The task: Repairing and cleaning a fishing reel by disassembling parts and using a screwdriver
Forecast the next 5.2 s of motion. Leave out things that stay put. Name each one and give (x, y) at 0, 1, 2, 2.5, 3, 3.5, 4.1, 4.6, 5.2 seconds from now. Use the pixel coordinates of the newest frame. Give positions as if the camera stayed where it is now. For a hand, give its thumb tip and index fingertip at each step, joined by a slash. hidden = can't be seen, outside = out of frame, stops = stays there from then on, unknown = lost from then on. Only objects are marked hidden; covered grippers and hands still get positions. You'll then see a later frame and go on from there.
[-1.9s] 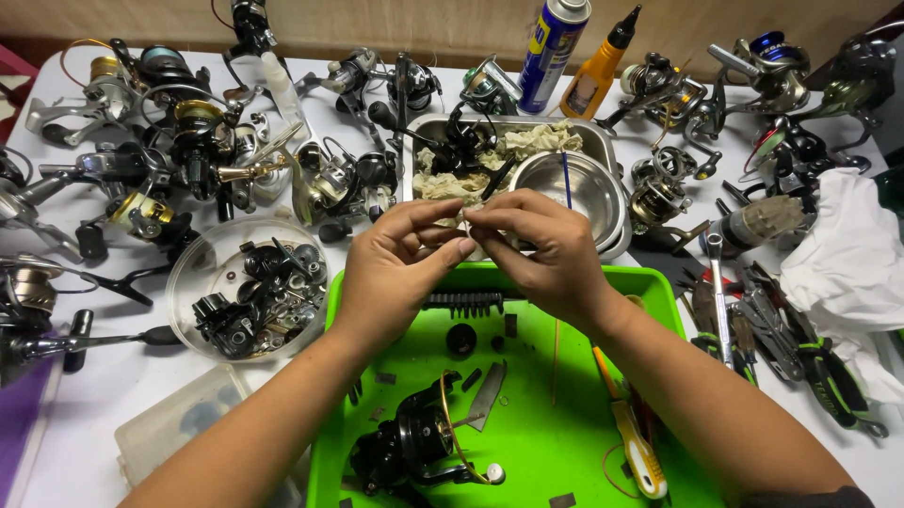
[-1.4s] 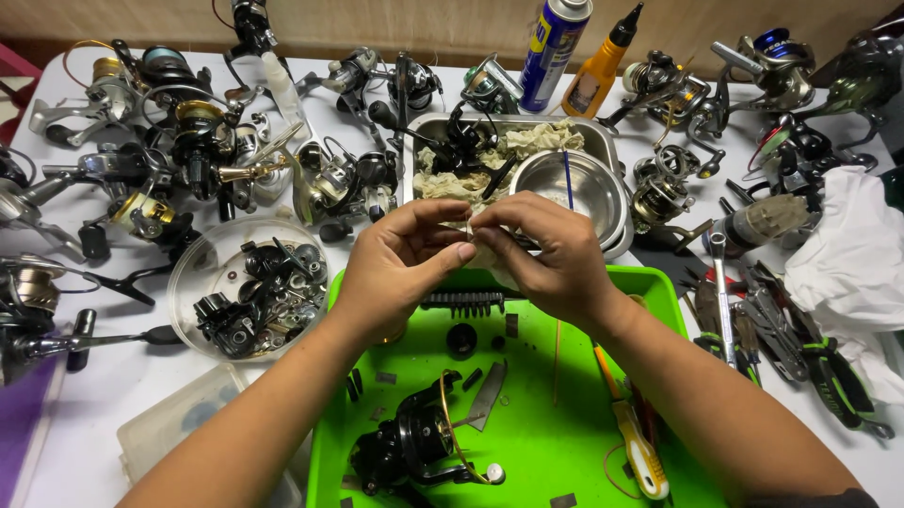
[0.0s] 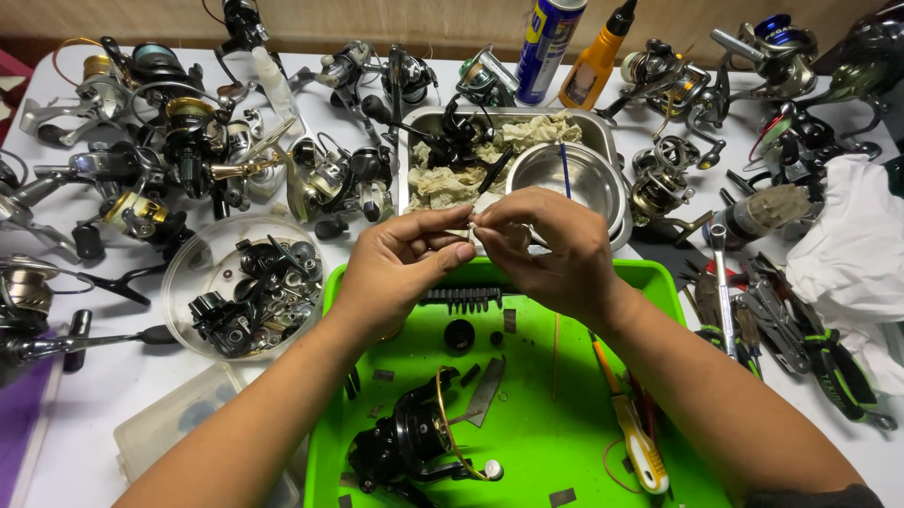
small dark round washer: (470, 233) (470, 238) (466, 237) (466, 236) (465, 234) (459, 222) (418, 197) (435, 204) (446, 216)
crumpled white tissue: (494, 243) (491, 252) (489, 250) (490, 246) (483, 256) (484, 257) (465, 227) (460, 230) (479, 212)
left hand: (470, 249)/(467, 208) (469, 250)/(476, 216) (467, 252)/(467, 213) (469, 250)/(472, 217) (464, 249)/(474, 221) (451, 230)/(461, 206) (412, 201)/(413, 183) (431, 211)/(421, 183) (431, 218)/(435, 206)
right hand: (481, 229)/(483, 226) (487, 227)/(507, 216) (478, 234)/(483, 229) (477, 230)/(503, 235) (476, 223)/(473, 215) (464, 232)/(461, 206) (474, 217)/(462, 208) (465, 228)/(460, 220) (510, 188)/(494, 132)

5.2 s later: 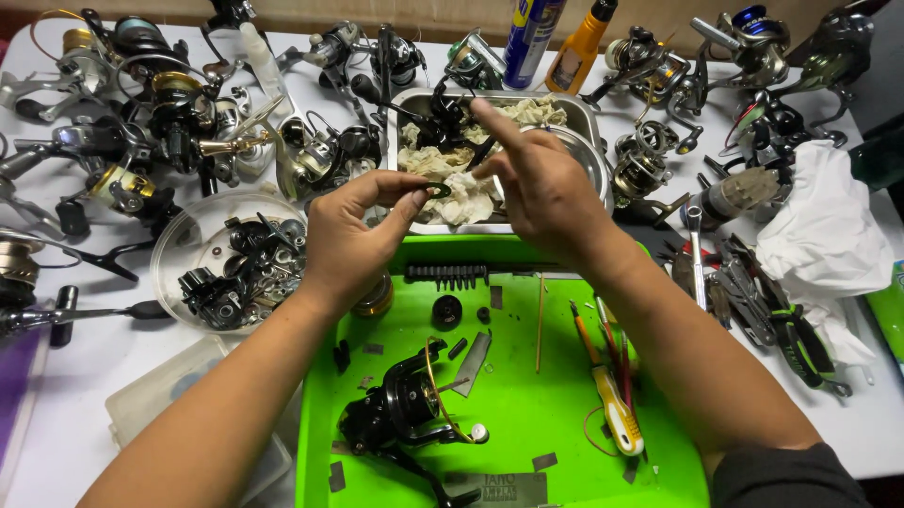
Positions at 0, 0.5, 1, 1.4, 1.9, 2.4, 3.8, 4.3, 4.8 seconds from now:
small dark round washer: (436, 189) (453, 207) (456, 207) (459, 210) (464, 215) (471, 208) (457, 218) (458, 220) (461, 230)
left hand: (422, 191)/(426, 179) (439, 209)/(446, 197) (442, 211)/(454, 200) (445, 216)/(445, 168) (453, 220)/(459, 209) (416, 175)/(413, 204) (458, 241)/(452, 198) (458, 241)/(464, 208) (452, 240)/(472, 215)
right hand: (498, 163)/(483, 106) (465, 216)/(461, 211) (467, 217)/(463, 208) (473, 211)/(465, 197) (474, 215)/(472, 205) (478, 211)/(473, 196) (485, 212)/(465, 195) (479, 227)/(474, 217) (580, 261)/(546, 237)

